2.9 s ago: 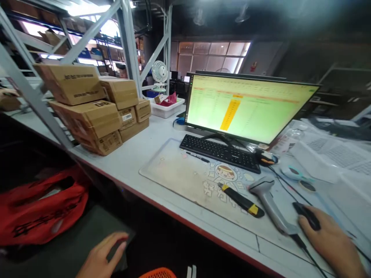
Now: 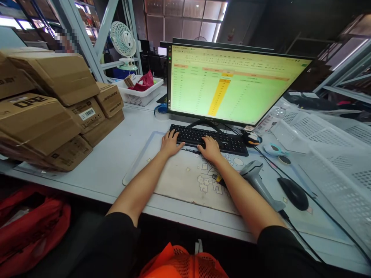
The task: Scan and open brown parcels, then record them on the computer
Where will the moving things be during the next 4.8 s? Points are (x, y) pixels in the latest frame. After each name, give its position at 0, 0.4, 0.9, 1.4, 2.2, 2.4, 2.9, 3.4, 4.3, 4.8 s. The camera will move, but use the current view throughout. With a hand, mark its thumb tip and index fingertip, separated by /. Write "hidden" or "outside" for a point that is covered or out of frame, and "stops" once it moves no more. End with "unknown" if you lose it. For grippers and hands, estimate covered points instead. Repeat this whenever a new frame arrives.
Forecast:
right hand: (198, 145)/(201, 138) (194, 143)/(198, 136) (194, 142)/(199, 135) (194, 141)/(198, 138) (202, 135)/(207, 133) (192, 137)/(196, 133) (192, 135)/(193, 134) (208, 138)/(209, 134) (283, 188)/(285, 179) (285, 188)/(285, 180)

